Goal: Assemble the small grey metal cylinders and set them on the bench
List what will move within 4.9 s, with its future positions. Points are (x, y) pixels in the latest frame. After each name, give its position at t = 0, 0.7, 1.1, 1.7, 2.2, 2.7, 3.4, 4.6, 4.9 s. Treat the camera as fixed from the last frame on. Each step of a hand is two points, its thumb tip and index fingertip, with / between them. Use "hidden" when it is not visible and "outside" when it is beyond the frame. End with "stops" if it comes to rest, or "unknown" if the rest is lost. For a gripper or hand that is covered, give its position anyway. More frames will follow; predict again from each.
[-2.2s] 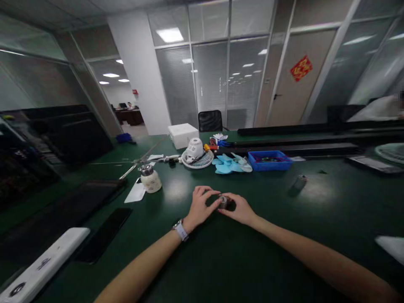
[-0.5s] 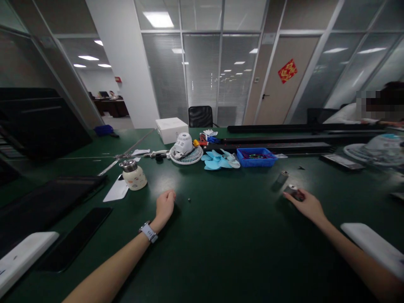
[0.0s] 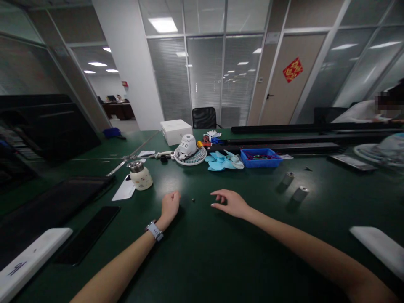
small grey metal cylinder: (288, 179) (288, 179) (288, 179) (288, 179) (279, 173) (212, 201) (215, 202) (289, 174) (289, 181)
tiny dark metal insert: (193, 199) (280, 179) (302, 187) hidden hidden hidden hidden hidden hidden
tiny dark metal insert: hidden hidden hidden hidden hidden hidden (212, 190) (194, 202) (194, 202)
left hand: (177, 195)/(177, 202) (180, 195)/(183, 201) (180, 196)/(183, 201) (184, 192)/(183, 202) (181, 194)/(183, 201) (196, 195)/(197, 195) (209, 189)/(209, 189) (187, 193)/(190, 194) (187, 193)/(189, 194)
right hand: (214, 205)/(211, 196) (281, 182)/(280, 179) (305, 188)/(307, 187) (291, 175)/(302, 170) (273, 174)/(277, 172) (211, 208)/(208, 191) (212, 211)/(211, 199) (283, 174)/(288, 171) unknown

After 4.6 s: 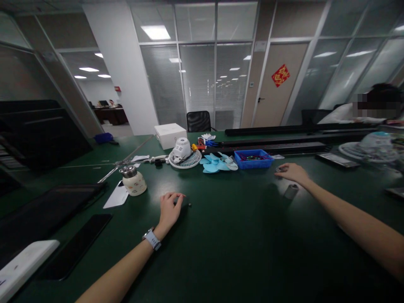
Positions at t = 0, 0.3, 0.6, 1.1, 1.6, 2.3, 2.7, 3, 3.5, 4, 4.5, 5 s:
small grey metal cylinder: (291, 192) (291, 192) (291, 192) (291, 192) (291, 192) (291, 192) (291, 190) (240, 197) (205, 208) (205, 208) (221, 200) (300, 190)
tiny dark metal insert: (189, 205) (189, 205) (189, 205) (197, 197) (285, 172) hidden hidden hidden hidden hidden hidden hidden
left hand: (182, 195)/(185, 197) (182, 195)/(185, 196) (177, 195)/(182, 195) (177, 197)/(182, 196) (176, 197)/(182, 202) (177, 198)/(183, 202) (178, 198)/(184, 202) (187, 200)/(190, 199) (206, 206)/(207, 202) (187, 201)/(188, 198) (177, 197)/(182, 192) (176, 200)/(183, 200)

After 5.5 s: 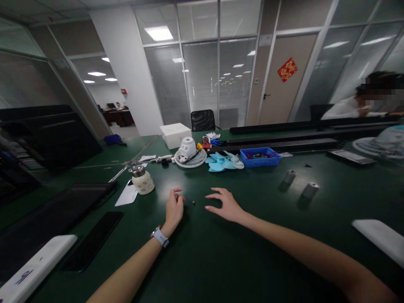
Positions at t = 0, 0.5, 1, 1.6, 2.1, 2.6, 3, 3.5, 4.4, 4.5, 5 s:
small grey metal cylinder: (289, 177) (289, 177) (289, 177) (261, 183) (237, 189) (212, 199) (213, 200) (212, 199) (287, 179) (295, 179) (295, 179)
tiny dark metal insert: (193, 202) (231, 188) (312, 182) hidden hidden hidden hidden hidden hidden hidden hidden
left hand: (180, 196)/(181, 190) (182, 196)/(182, 191) (182, 197)/(183, 190) (182, 197)/(183, 191) (183, 197)/(184, 192) (210, 198)/(211, 194) (208, 193)/(208, 191) (196, 200)/(195, 198) (187, 194)/(188, 191) stops
right hand: (209, 207)/(208, 197) (235, 191)/(234, 188) (313, 183)/(316, 183) unknown

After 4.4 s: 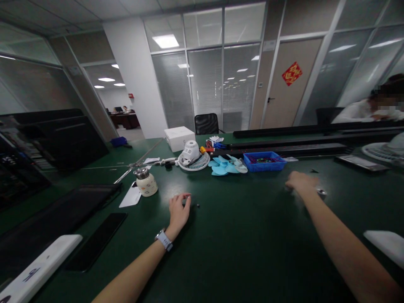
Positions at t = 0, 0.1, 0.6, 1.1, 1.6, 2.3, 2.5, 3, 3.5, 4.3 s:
small grey metal cylinder: (320, 194) (320, 194) (320, 194) (320, 194) (320, 194) (320, 194) (320, 194) (320, 194) (275, 199) (217, 206)
small grey metal cylinder: (292, 185) (302, 185) stops
tiny dark metal insert: (198, 205) (198, 205) (198, 205) (199, 203) (306, 173) (303, 177) hidden hidden hidden hidden
left hand: (189, 198)/(190, 195) (189, 198)/(190, 196) (188, 197)/(188, 196) (188, 197)/(188, 196) (189, 197)/(189, 197) (189, 197)/(189, 197) (189, 197)/(189, 197) (189, 198)/(189, 197) (190, 199)/(189, 197) (217, 204)/(218, 200)
right hand: (290, 185)/(290, 182) (296, 183)/(298, 182) (204, 205)/(203, 192) (201, 204)/(199, 201) (307, 173)/(312, 175) (304, 176)/(307, 177) (305, 175)/(308, 177) (308, 178)/(319, 178) unknown

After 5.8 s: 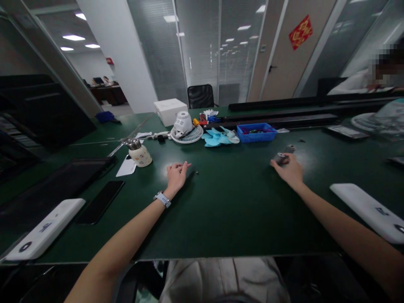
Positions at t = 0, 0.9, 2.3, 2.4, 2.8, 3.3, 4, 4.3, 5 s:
small grey metal cylinder: (289, 150) (289, 150) (289, 150) (289, 150) (294, 148) (217, 169) (210, 174) (211, 171) (226, 168)
tiny dark metal insert: (196, 172) (195, 171) (283, 154) hidden hidden hidden hidden hidden hidden
tiny dark metal insert: hidden hidden hidden hidden hidden hidden hidden (208, 163) (192, 175)
left hand: (186, 163)/(190, 165) (180, 162)/(185, 166) (182, 163)/(186, 167) (182, 164)/(186, 167) (182, 164)/(185, 167) (197, 171)/(196, 166) (212, 168)/(212, 168) (206, 162)/(206, 163) (185, 165)/(188, 165)
right hand: (271, 161)/(280, 155) (195, 174)/(196, 171) (288, 153)/(287, 151) (294, 145)/(297, 142) (287, 147)/(295, 145) (213, 176)/(213, 166) (207, 179)/(208, 171) (207, 179)/(207, 169) (221, 171)/(222, 166)

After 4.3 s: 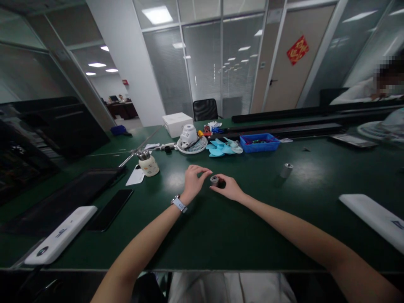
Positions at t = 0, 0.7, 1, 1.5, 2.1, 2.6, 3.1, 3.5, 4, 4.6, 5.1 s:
small grey metal cylinder: (287, 170) (287, 170) (287, 170) (287, 170) (287, 170) (287, 170) (287, 170) (287, 170) (287, 170) (287, 170) (275, 172)
small grey metal cylinder: (215, 181) (229, 178) (231, 177) (234, 176) (265, 168) (288, 162) stops
tiny dark metal insert: (211, 173) (197, 185) (197, 185) (197, 185) (197, 185) (193, 184) (247, 154) (288, 153) (287, 155) hidden hidden
left hand: (210, 172)/(210, 173) (190, 175)/(193, 175) (181, 172)/(185, 174) (183, 172)/(185, 175) (184, 173)/(186, 176) (184, 173)/(186, 176) (185, 173)/(187, 177) (185, 173)/(188, 177) (185, 173)/(187, 177) (186, 173)/(188, 177) (189, 175)/(189, 177)
right hand: (211, 188)/(211, 179) (224, 181)/(226, 175) (213, 185)/(216, 167) (232, 176)/(232, 170) (268, 160)/(272, 155) (193, 185)/(195, 183) (250, 156)/(247, 153) (290, 156)/(288, 153) (290, 157)/(288, 155) (295, 156)/(303, 154) (267, 173)/(275, 171)

